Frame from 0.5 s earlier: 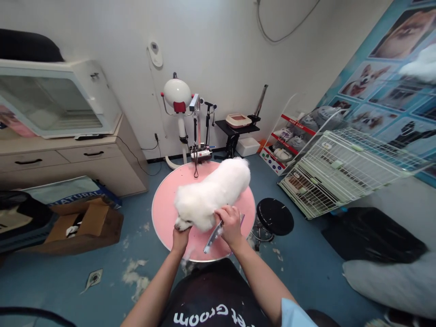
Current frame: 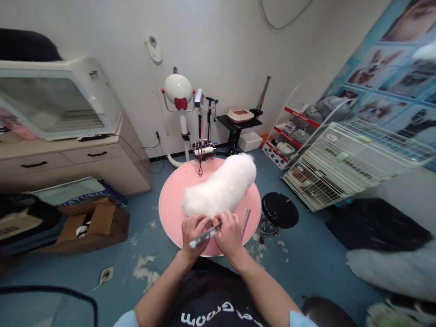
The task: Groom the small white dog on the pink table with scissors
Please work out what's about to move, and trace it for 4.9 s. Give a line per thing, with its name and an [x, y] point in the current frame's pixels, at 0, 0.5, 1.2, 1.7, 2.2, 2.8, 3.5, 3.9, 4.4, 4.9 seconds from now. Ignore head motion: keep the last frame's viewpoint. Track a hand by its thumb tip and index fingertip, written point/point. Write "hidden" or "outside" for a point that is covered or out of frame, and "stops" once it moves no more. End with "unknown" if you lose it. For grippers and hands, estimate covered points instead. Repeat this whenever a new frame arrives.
metal grooming scissors: [208, 233] [222, 241] [215, 234] [216, 236] [213, 243] [210, 250] [200, 254] [199, 249] [201, 250] [203, 249]
left hand: [205, 225]/[208, 222] [207, 214]/[206, 215] [205, 210]/[204, 212] [195, 214]/[196, 217] [191, 224]/[194, 229] [193, 240]/[189, 246] [193, 240]/[185, 245] [193, 240]/[186, 245] [192, 240]/[185, 243] [192, 237]/[187, 240]
right hand: [215, 219]/[214, 224] [207, 250]/[212, 242] [211, 255]/[213, 247] [216, 258]/[214, 249] unknown

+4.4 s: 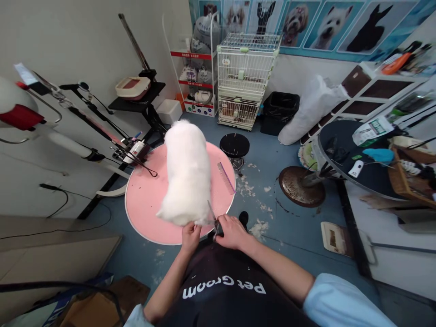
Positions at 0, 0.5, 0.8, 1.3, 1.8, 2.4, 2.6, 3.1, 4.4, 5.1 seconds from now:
metal grooming scissors: [215, 220] [215, 217] [214, 215] [213, 214] [213, 216] [211, 209] [214, 205] [213, 199] [213, 178] [212, 169]
left hand: [202, 222]/[199, 230] [200, 221]/[198, 227] [199, 222]/[198, 225] [199, 222]/[195, 230] [198, 223]/[194, 232] [199, 222]/[195, 231] [200, 221]/[197, 229] [200, 220]/[199, 227] [205, 217]/[207, 222] [209, 215]/[211, 216]
right hand: [220, 231]/[218, 223] [220, 230]/[216, 221] [218, 230]/[215, 221] [218, 229]/[215, 220] [212, 233]/[212, 223] [214, 226]/[214, 217] [215, 222]/[214, 213] [218, 213]/[216, 206] [226, 186]/[220, 183] [226, 170]/[218, 170]

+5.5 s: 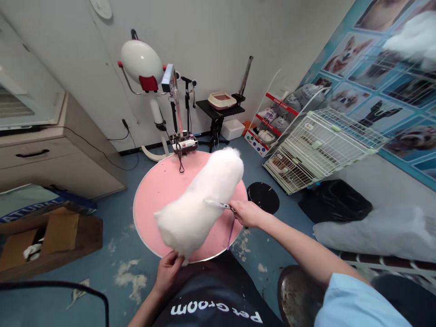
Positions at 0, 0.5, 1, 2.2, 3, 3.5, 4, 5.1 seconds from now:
metal grooming scissors: [221, 205] [218, 198] [219, 195] [215, 189] [213, 197] [217, 203] [221, 218] [227, 210]
left hand: [184, 255]/[185, 259] [187, 255]/[189, 257] [188, 254]/[190, 257] [182, 249]/[185, 247] [178, 240]/[179, 241] [178, 238]/[178, 239] [179, 239]/[179, 241] [184, 246]/[184, 250]
right hand: [236, 215]/[229, 212] [237, 202]/[231, 200] [236, 199]/[228, 195] [235, 193]/[227, 192] [233, 201]/[226, 198] [234, 209]/[226, 204] [231, 231]/[226, 221] [236, 225]/[231, 216]

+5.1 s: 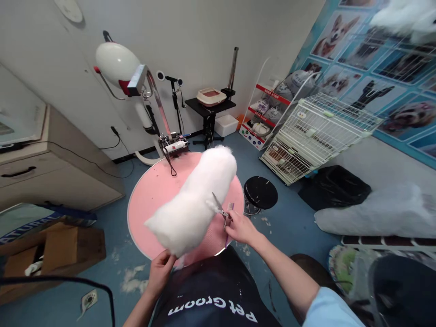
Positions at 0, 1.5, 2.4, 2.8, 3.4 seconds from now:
metal grooming scissors: [221, 210] [203, 195] [188, 192] [188, 226] [196, 257]
left hand: [178, 252]/[179, 255] [181, 258]/[187, 261] [180, 248]/[187, 246] [178, 242]/[180, 243] [145, 248]/[145, 246]
right hand: [230, 224]/[225, 216] [217, 200]/[211, 199] [204, 202]/[187, 191] [203, 238]/[199, 224] [217, 270]/[208, 256]

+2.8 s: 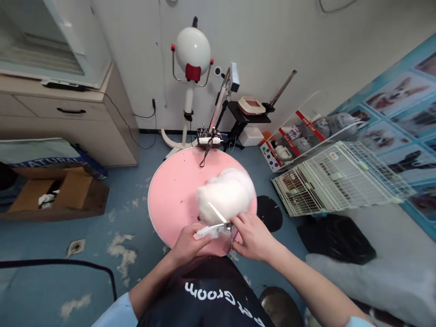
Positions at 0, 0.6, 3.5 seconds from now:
small white dog: [225, 195] [225, 195] [241, 198]
metal grooming scissors: [221, 223] [219, 256] hidden
left hand: [211, 235]/[210, 237] [167, 226]/[165, 224] [233, 220]/[226, 211]
right hand: [234, 241]/[231, 226] [238, 276]/[231, 260] unknown

